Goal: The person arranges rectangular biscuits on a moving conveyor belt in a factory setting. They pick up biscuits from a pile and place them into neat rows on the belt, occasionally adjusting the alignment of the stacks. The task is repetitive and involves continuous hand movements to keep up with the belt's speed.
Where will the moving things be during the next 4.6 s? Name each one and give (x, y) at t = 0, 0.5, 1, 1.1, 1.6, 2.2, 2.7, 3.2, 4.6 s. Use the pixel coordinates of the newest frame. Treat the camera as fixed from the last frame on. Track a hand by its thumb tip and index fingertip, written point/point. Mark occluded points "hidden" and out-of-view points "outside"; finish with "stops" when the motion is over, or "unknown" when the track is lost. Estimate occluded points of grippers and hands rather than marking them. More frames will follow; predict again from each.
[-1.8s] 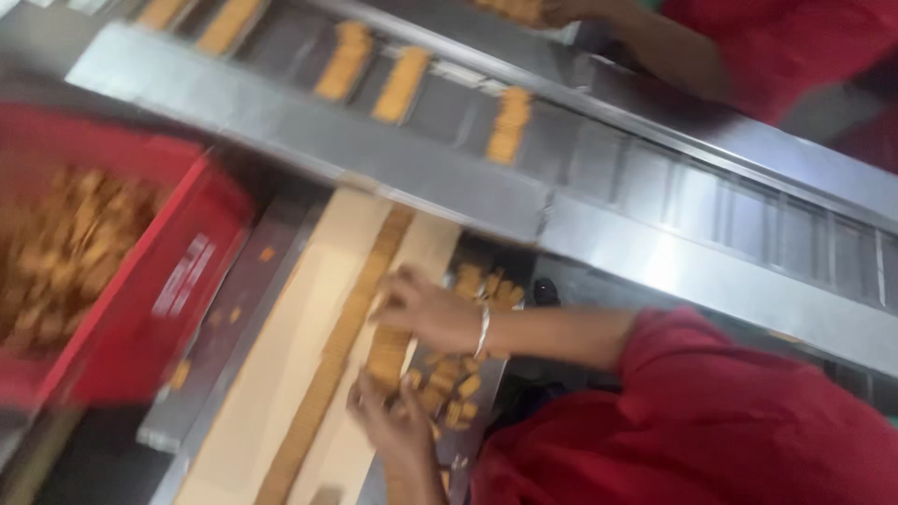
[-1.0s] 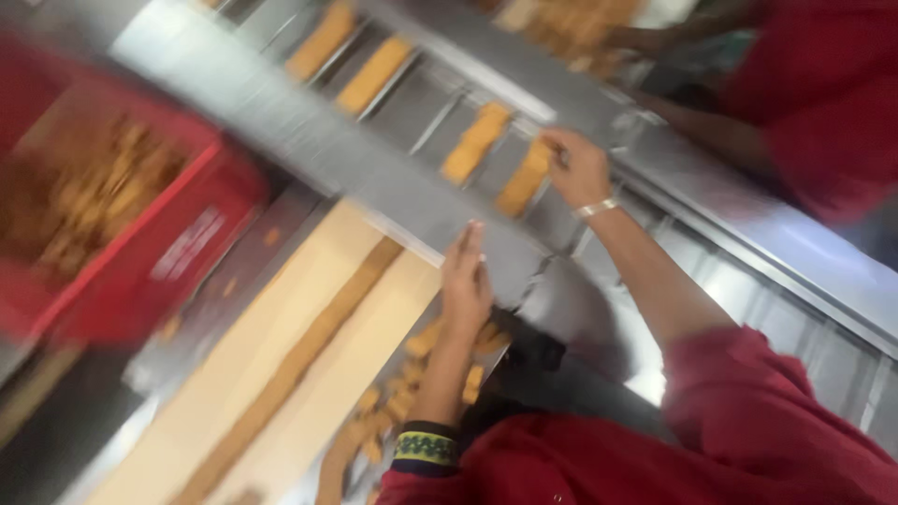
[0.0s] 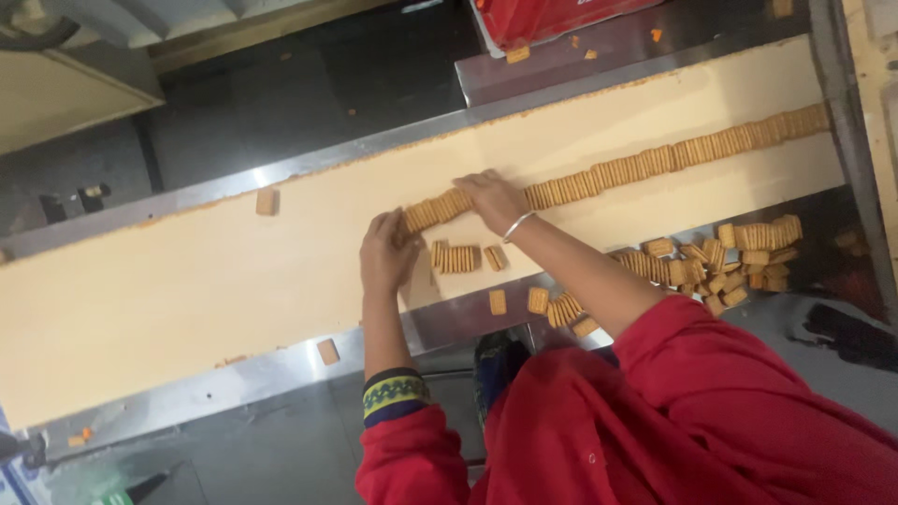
stack of biscuits: (436, 210) (482, 249) outside outside outside hidden hidden hidden outside
stack of biscuits: (456, 258) (456, 258) (456, 258) (456, 258) (456, 258) (456, 258) (462, 269) (461, 275) (681, 325)
left hand: (418, 241)/(402, 208) (474, 270)/(451, 243) outside outside (832, 313)/(853, 274) (399, 289)/(375, 267) (443, 288)/(425, 252) (418, 290)/(425, 257) (587, 314)/(572, 282)
right hand: (476, 206)/(456, 182) (494, 250)/(485, 225) outside outside outside (494, 298)/(490, 257) (475, 287)/(465, 255) (474, 280)/(458, 256) (658, 311)/(654, 285)

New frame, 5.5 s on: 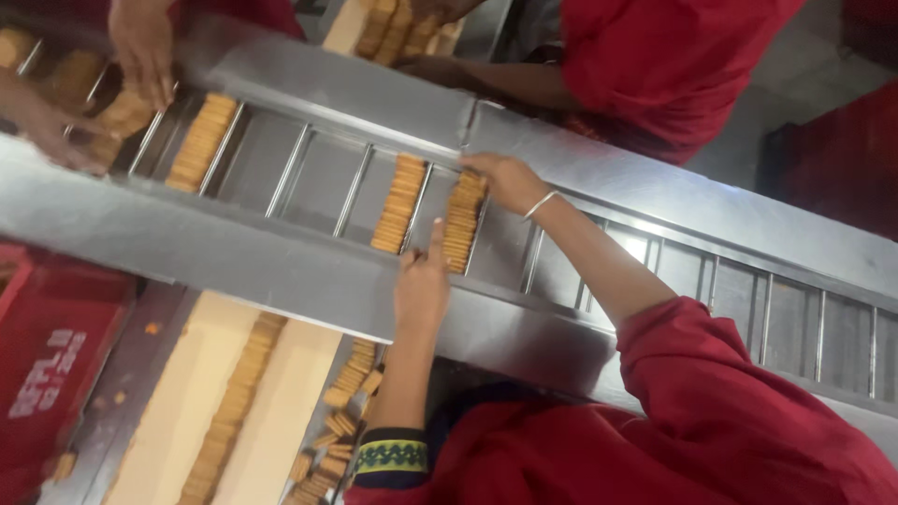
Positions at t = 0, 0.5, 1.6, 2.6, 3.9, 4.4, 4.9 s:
stack of biscuits: (462, 222) (347, 127) (347, 127) (347, 127) hidden hidden hidden
stack of biscuits: hidden outside outside (496, 199) (216, 104) stops
stack of biscuits: hidden hidden (221, 450) hidden (227, 465) (231, 497) (369, 344)
left hand: (443, 264)/(436, 221) (250, 469)/(202, 475) outside/(270, 504) (496, 243)/(478, 207) outside outside (393, 364)/(342, 349)
right hand: (493, 182)/(464, 160) (300, 394)/(280, 389) (285, 484)/(242, 484) (524, 161)/(498, 146) (266, 410)/(229, 413) (260, 478)/(229, 471) (395, 323)/(362, 307)

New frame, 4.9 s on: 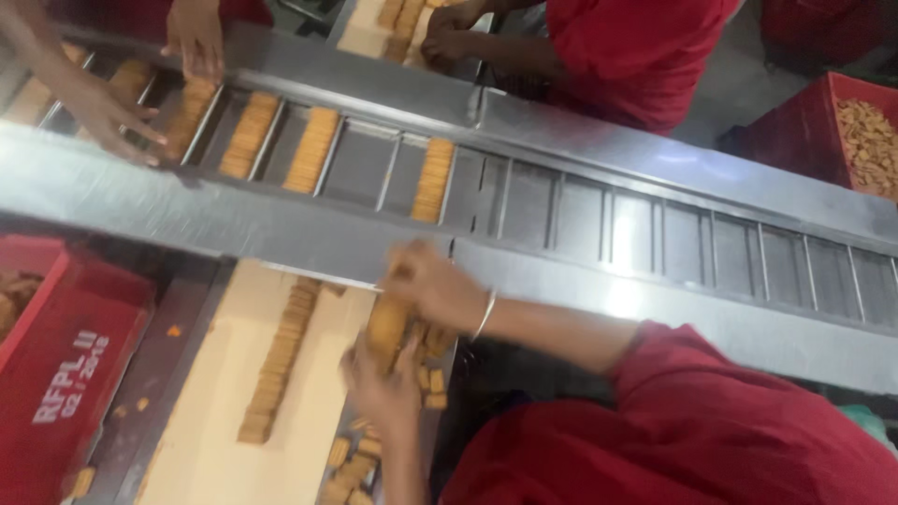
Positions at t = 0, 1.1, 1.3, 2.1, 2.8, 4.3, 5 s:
stack of biscuits: (389, 325) (424, 173) (421, 153) (383, 151) (363, 158) hidden hidden
stack of biscuits: (264, 407) (264, 407) (264, 407) (264, 407) (264, 407) (375, 412) (477, 182)
left hand: (410, 346)/(362, 334) (427, 209)/(415, 191) (413, 161)/(405, 140) (365, 128)/(353, 112) (330, 179)/(327, 151) (398, 430)/(356, 429) (457, 216)/(450, 190)
right hand: (411, 306)/(381, 290) (437, 141)/(431, 127) (435, 130)/(430, 115) (393, 107)/(387, 96) (411, 156)/(391, 142) (397, 383)/(360, 380) (487, 152)/(468, 140)

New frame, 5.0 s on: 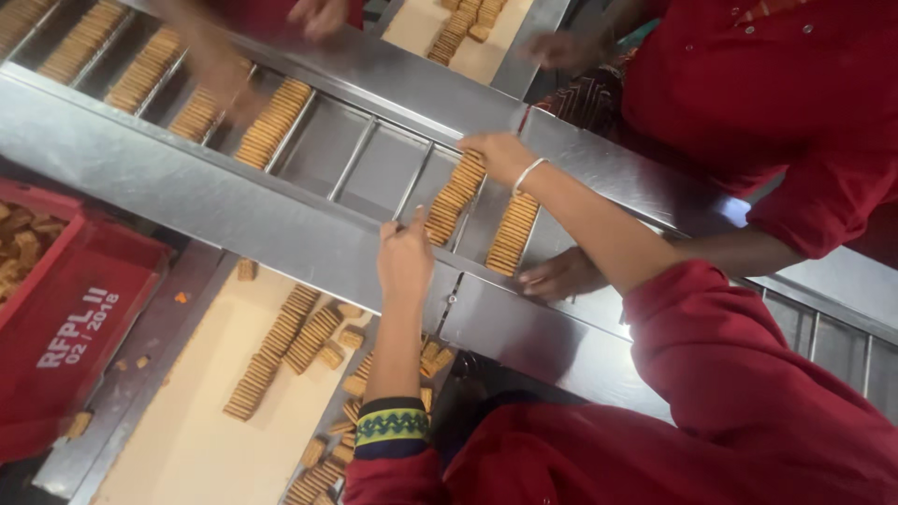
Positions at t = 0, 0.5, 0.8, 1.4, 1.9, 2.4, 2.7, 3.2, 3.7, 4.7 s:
stack of biscuits: (456, 196) (415, 171) (415, 171) (415, 171) (415, 171) (415, 171) (415, 171) (415, 171) (415, 171) hidden
stack of biscuits: (313, 338) (313, 338) (313, 338) (307, 353) (301, 355) (301, 359) (298, 373) (470, 268) (514, 209) (406, 216)
left hand: (423, 236)/(419, 207) (393, 375)/(350, 353) (316, 413)/(292, 396) (306, 395)/(282, 376) (306, 395)/(276, 378) (303, 393)/(272, 382) (305, 398)/(274, 389) (459, 320)/(432, 285) (484, 247)/(472, 223) outside
right hand: (475, 162)/(455, 146) (389, 342)/(370, 324) (360, 334)/(344, 320) (357, 309)/(345, 295) (347, 347)/(339, 317) (348, 325)/(332, 306) (319, 364)/(308, 337) (493, 259)/(481, 233) (554, 183)/(530, 151) (358, 444)/(336, 438)

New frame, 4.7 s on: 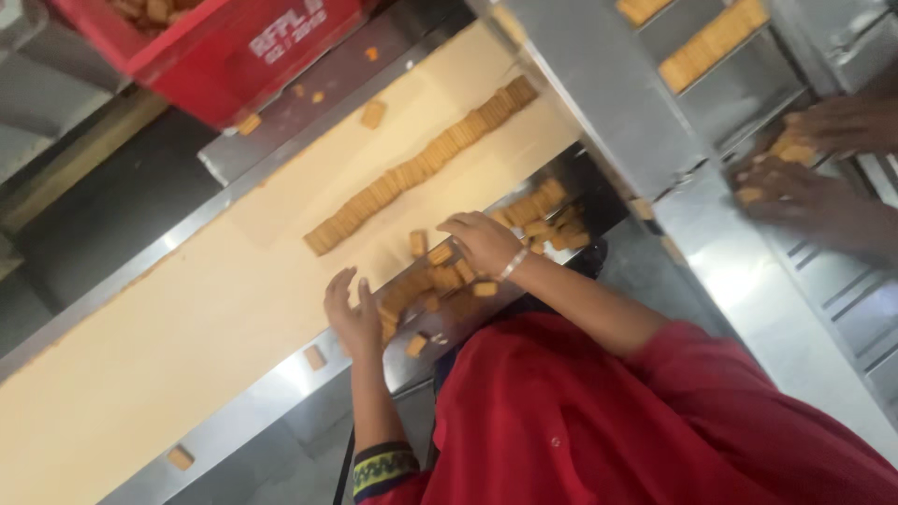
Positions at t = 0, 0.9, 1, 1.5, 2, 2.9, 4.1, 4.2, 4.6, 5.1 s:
stack of biscuits: (341, 224) (341, 224) (341, 224) (323, 232) (312, 275) (739, 86) outside stops
stack of biscuits: hidden hidden hidden hidden (387, 204) (387, 204) (387, 204) (387, 204) (367, 245) (379, 269)
single rectangular biscuit: hidden (538, 149) (486, 204) hidden hidden hidden hidden hidden hidden hidden
single rectangular biscuit: hidden hidden hidden hidden hidden hidden (400, 284) (369, 281) hidden hidden
left hand: (365, 276)/(356, 265) (344, 286)/(313, 272) (372, 284)/(341, 263) (296, 294)/(275, 282) (322, 293)/(291, 280) (710, 108)/(724, 63) (410, 287)/(397, 268) (378, 285)/(362, 269) (346, 284)/(332, 262) (384, 298)/(354, 276)
right hand: (457, 245)/(441, 228) (542, 165)/(537, 139) (494, 212)/(488, 192) (381, 228)/(359, 199) (345, 266)/(322, 240) (779, 84)/(772, 43) (413, 274)/(403, 260) (409, 255)/(392, 238) (408, 217)/(386, 209) (408, 266)/(378, 240)

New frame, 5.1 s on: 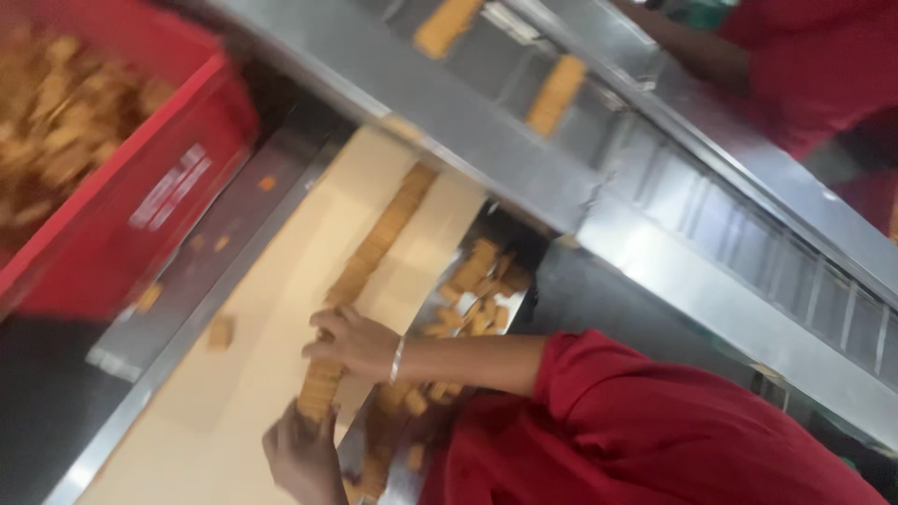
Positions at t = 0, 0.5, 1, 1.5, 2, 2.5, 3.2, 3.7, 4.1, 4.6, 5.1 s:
stack of biscuits: (321, 382) (589, 93) (541, 115) (521, 58) (521, 58) (521, 58) (521, 58) hidden hidden hidden hidden
stack of biscuits: (358, 271) (358, 271) (358, 271) (358, 271) (333, 315) (347, 350) (672, 161) (662, 121) hidden hidden hidden
stack of biscuits: (395, 416) (395, 416) (395, 416) (395, 416) (395, 416) (395, 416) (395, 416) (395, 416) (395, 416) (412, 407) (411, 420)
single rectangular biscuit: hidden hidden (532, 153) (439, 323) hidden hidden hidden hidden hidden hidden hidden
left hand: (336, 409)/(297, 400) (556, 140)/(557, 91) (539, 164)/(529, 129) (453, 334)/(429, 318) (340, 355)/(305, 345) (357, 372)/(322, 360) (635, 194)/(636, 158) (634, 266)/(626, 228) (458, 460)/(433, 448) (430, 449)/(389, 446) (426, 439)/(387, 440)
right hand: (350, 366)/(311, 353) (607, 112)/(603, 66) (591, 72)/(579, 64) (449, 310)/(433, 302) (366, 271)/(347, 271) (370, 344)/(337, 322) (677, 152)/(668, 121) (627, 203)/(630, 188) (485, 408)/(458, 396) (437, 375)/(408, 372) (435, 405)/(405, 399)

